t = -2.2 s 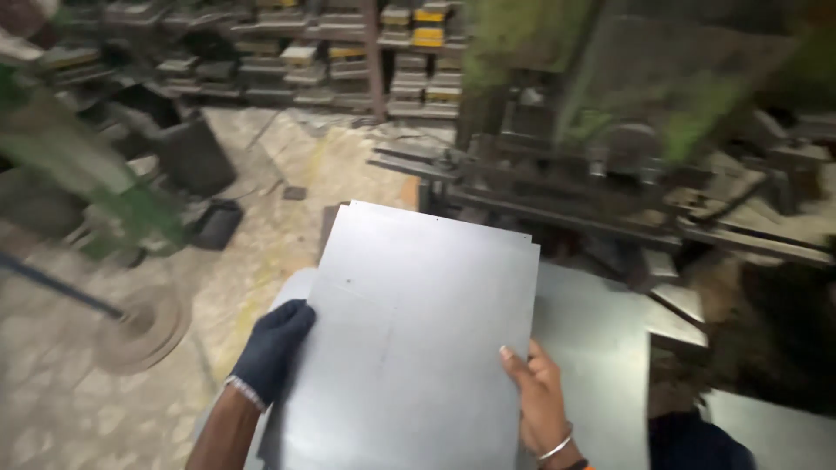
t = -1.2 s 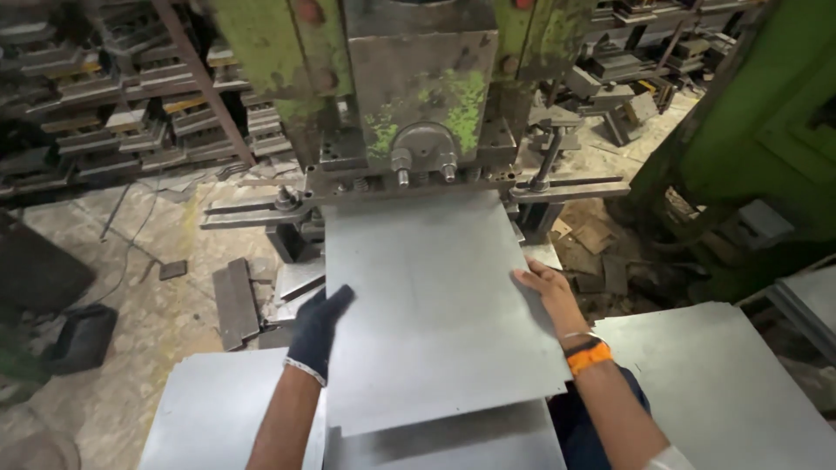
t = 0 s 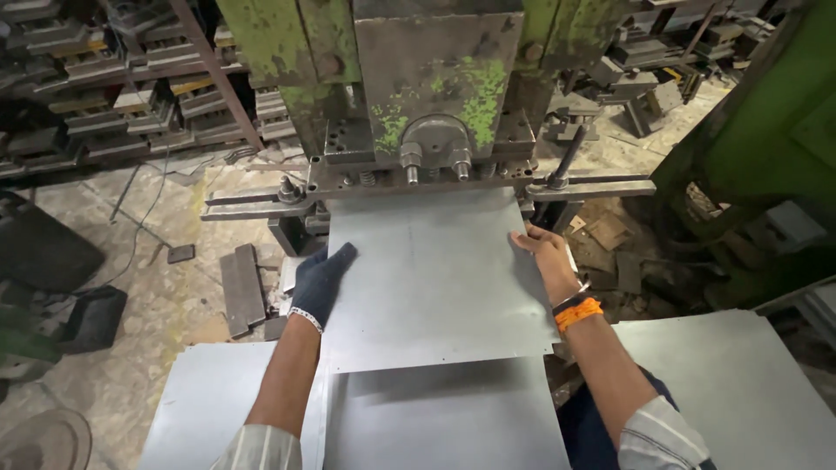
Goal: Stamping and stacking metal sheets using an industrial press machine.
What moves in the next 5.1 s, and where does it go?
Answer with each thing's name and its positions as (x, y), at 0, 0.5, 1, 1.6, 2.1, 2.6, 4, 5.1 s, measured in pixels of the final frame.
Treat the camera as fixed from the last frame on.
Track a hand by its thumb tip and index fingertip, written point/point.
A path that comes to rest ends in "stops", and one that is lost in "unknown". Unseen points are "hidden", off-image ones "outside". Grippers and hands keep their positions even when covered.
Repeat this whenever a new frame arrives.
notched grey metal sheet: (434, 272) (437, 278) (430, 305) outside outside stops
notched grey metal sheet: (209, 418) (209, 418) (209, 418) (209, 418) (209, 418) outside (398, 416) (444, 294)
left hand: (354, 252)/(343, 249) (357, 251)/(345, 251) (353, 268)/(338, 262) (334, 443)/(322, 406) (279, 393)/(275, 375) (170, 438)/(118, 464) (292, 372)/(289, 368) (358, 284)/(346, 271)
right hand: (510, 236)/(514, 229) (507, 233)/(512, 227) (513, 256)/(517, 237) (531, 420)/(533, 377) (354, 426)/(345, 411) outside/(277, 467) (509, 356)/(493, 351) (520, 267)/(522, 258)

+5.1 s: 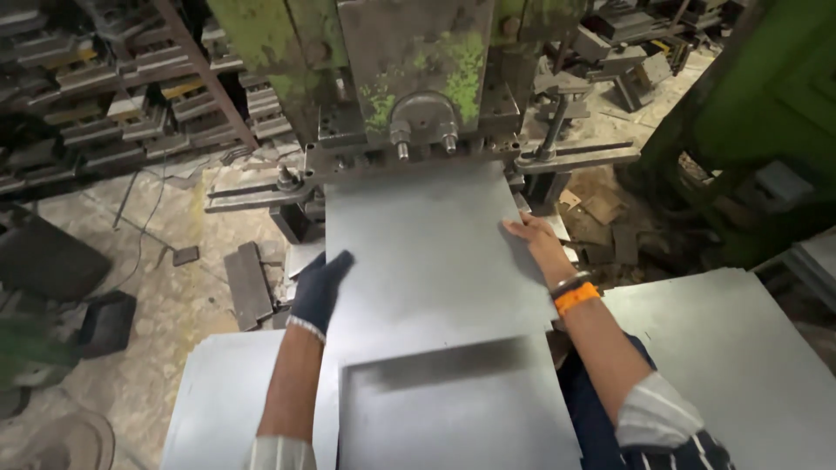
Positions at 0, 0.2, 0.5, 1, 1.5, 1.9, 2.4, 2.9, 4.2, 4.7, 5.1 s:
notched grey metal sheet: (431, 258) (425, 257) (429, 254) (428, 257) (429, 262) (428, 256) (434, 387) stops
notched grey metal sheet: (229, 405) (229, 405) (229, 405) (229, 405) (229, 405) (229, 405) (229, 405) (254, 445) (323, 348) (419, 280) (418, 257)
left hand: (349, 257)/(337, 247) (348, 242)/(337, 239) (348, 243)/(336, 240) (346, 242)/(334, 241) (351, 238)/(331, 239) (350, 241)/(336, 235) (289, 360)/(278, 335) (215, 400)/(164, 413) (207, 376)/(223, 355) (339, 298)/(338, 283) (349, 240)/(333, 240)
right hand: (502, 229)/(504, 221) (497, 214)/(503, 213) (500, 214)/(505, 212) (505, 218)/(507, 216) (502, 215)/(503, 208) (499, 219)/(504, 205) (519, 315)/(524, 292) (292, 407)/(284, 399) (411, 341)/(425, 309) (501, 255)/(504, 239) (494, 215)/(497, 205)

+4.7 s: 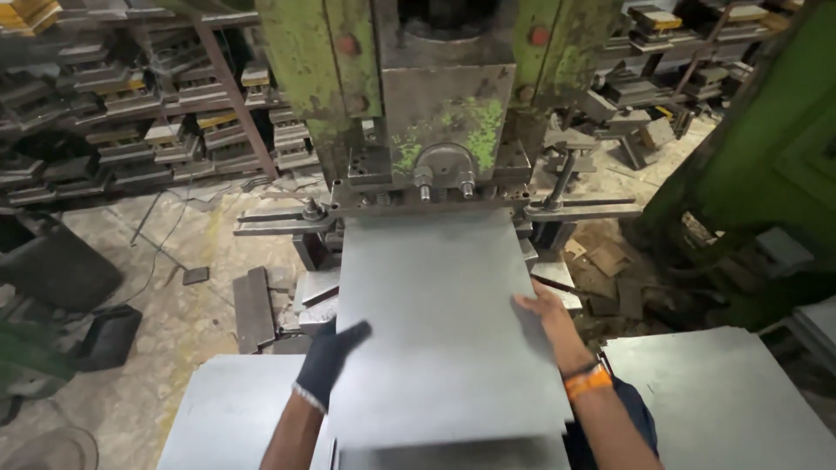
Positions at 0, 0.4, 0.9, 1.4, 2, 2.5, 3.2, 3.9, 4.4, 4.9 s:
notched grey metal sheet: (441, 320) (442, 296) (444, 295) (443, 300) (450, 348) (456, 400) stops
notched grey metal sheet: (235, 418) (235, 418) (235, 418) (235, 418) (235, 418) (235, 418) outside outside (340, 404) (451, 329)
left hand: (364, 331)/(363, 317) (377, 275)/(360, 273) (366, 281)/(354, 274) (368, 277)/(353, 272) (374, 351)/(356, 332) (283, 388)/(275, 368) (156, 467)/outside (94, 459)/outside (221, 426)/(229, 401) (374, 339)/(373, 325)
right hand: (524, 302)/(525, 287) (516, 262)/(519, 253) (519, 263)/(524, 263) (517, 263)/(521, 263) (527, 331)/(531, 303) (500, 347)/(496, 322) (289, 468)/(282, 457) (284, 441)/(276, 437) (438, 391)/(458, 360) (532, 306)/(524, 288)

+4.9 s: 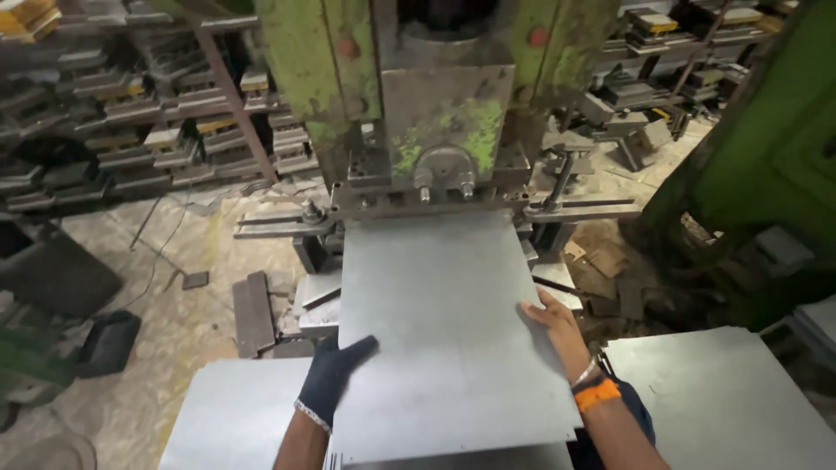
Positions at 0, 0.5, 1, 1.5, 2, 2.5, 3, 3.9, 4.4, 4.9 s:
notched grey metal sheet: (447, 333) (440, 292) (443, 293) (441, 297) (442, 292) (436, 417) (450, 406) stops
notched grey metal sheet: (235, 418) (235, 418) (235, 418) (235, 418) (235, 418) (235, 418) (235, 418) outside (246, 433) (426, 354)
left hand: (369, 345)/(368, 331) (364, 286)/(363, 286) (364, 285)/(365, 280) (365, 283)/(350, 277) (372, 284)/(356, 275) (331, 421)/(323, 394) (267, 397)/(269, 379) outside (143, 427)/(149, 455) (324, 345)/(329, 344)
right hand: (528, 309)/(519, 291) (514, 260)/(529, 268) (517, 258)/(517, 267) (508, 258)/(516, 262) (505, 262)/(509, 248) (538, 398)/(542, 367) (330, 418)/(323, 410) (291, 450)/(281, 440) (380, 322)/(368, 336) (509, 352)/(511, 324)

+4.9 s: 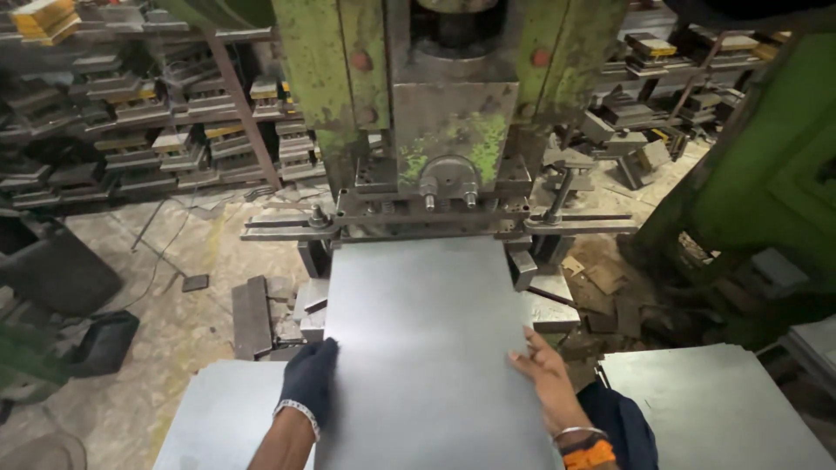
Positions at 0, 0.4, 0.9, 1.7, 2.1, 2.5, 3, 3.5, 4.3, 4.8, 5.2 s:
notched grey metal sheet: (431, 359) (447, 313) (449, 304) (451, 306) (448, 312) (454, 398) (444, 423) stops
notched grey metal sheet: (229, 420) (229, 420) (229, 420) (229, 420) (229, 420) (229, 420) (229, 420) (229, 420) outside (388, 393) (446, 317)
left hand: (329, 348)/(333, 348) (366, 316)/(351, 286) (369, 294)/(356, 283) (375, 290)/(360, 282) (377, 289)/(362, 284) (362, 419)/(348, 386) (364, 414)/(329, 383) (284, 416)/(269, 398) outside (297, 429)/(282, 406) (359, 338)/(360, 329)
right hand: (512, 361)/(515, 334) (528, 294)/(522, 287) (518, 274)/(517, 264) (520, 277)/(519, 267) (521, 277)/(521, 265) (542, 393)/(542, 352) (505, 401)/(509, 362) (296, 449)/(285, 432) (319, 422)/(312, 413) (484, 391)/(496, 364) (515, 302)/(508, 288)

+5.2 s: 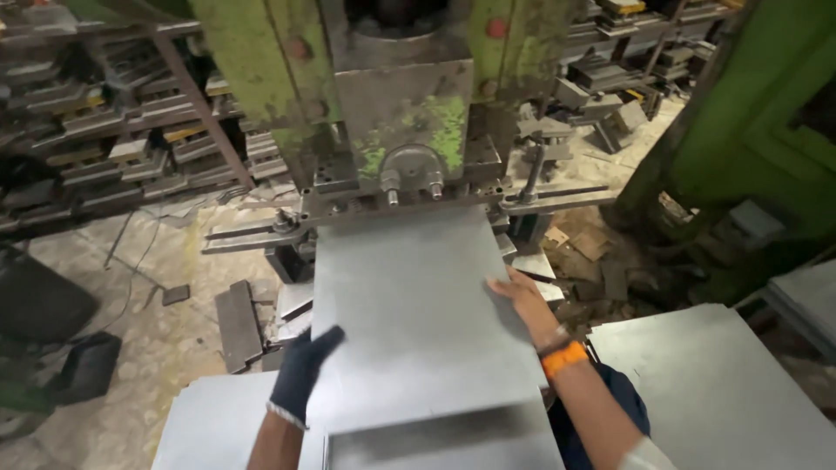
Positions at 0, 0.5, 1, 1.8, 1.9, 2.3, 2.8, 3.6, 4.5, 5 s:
notched grey metal sheet: (418, 313) (413, 295) (420, 298) (428, 375) (439, 400) (440, 410) stops
notched grey metal sheet: (216, 424) (216, 424) (216, 424) (216, 424) (216, 424) (216, 424) (216, 424) outside (427, 339) (423, 298)
left hand: (336, 340)/(337, 330) (332, 298)/(333, 293) (336, 301)/(334, 302) (333, 402)/(315, 368) (343, 418)/(327, 382) (347, 405)/(317, 386) (303, 433)/(288, 410) outside (349, 365)/(341, 340) (348, 296)/(335, 290)
right hand: (494, 285)/(486, 271) (483, 255)/(492, 264) (487, 257)/(495, 263) (512, 371)/(516, 327) (524, 401)/(531, 357) (501, 375)/(493, 351) (307, 446)/(296, 431) (315, 455)/(298, 427) (503, 313)/(507, 279) (485, 257)/(487, 248)

